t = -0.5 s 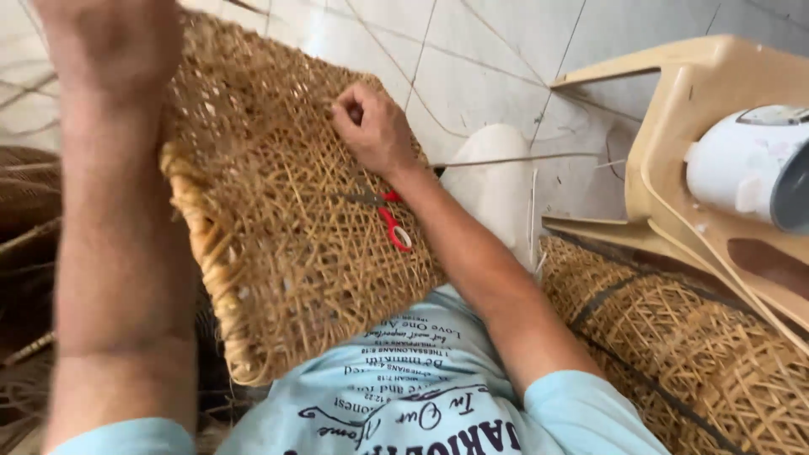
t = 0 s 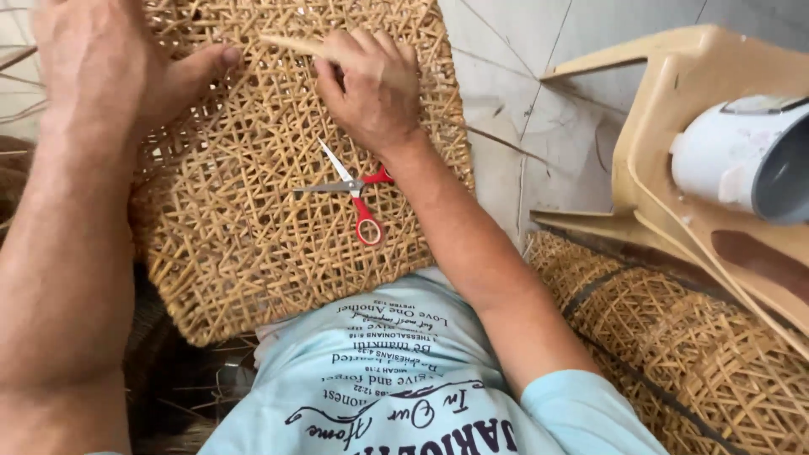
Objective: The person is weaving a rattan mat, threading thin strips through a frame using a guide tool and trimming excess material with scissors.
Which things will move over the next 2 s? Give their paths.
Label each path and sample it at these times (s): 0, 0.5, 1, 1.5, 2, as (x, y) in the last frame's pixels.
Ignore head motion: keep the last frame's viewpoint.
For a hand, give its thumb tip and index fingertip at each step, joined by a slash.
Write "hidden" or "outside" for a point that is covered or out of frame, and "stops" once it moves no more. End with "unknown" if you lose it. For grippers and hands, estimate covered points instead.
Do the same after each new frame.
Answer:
woven rattan mat: (297, 152) (308, 131) (298, 136) (298, 152) (303, 153)
thin rattan strip: hidden hidden (249, 128) (315, 35) (205, 140)
pointed wooden guide tool: (301, 45) (300, 63) hidden hidden hidden
left hand: (228, 59)/outside (227, 35)/(150, 9) (273, 100)/(239, 29) (291, 29)/(268, 52) outside/(221, 17)
right hand: (323, 58)/(333, 71) (331, 51)/(340, 62) (326, 66)/(332, 75) (325, 75)/(329, 79) (328, 69)/(329, 77)

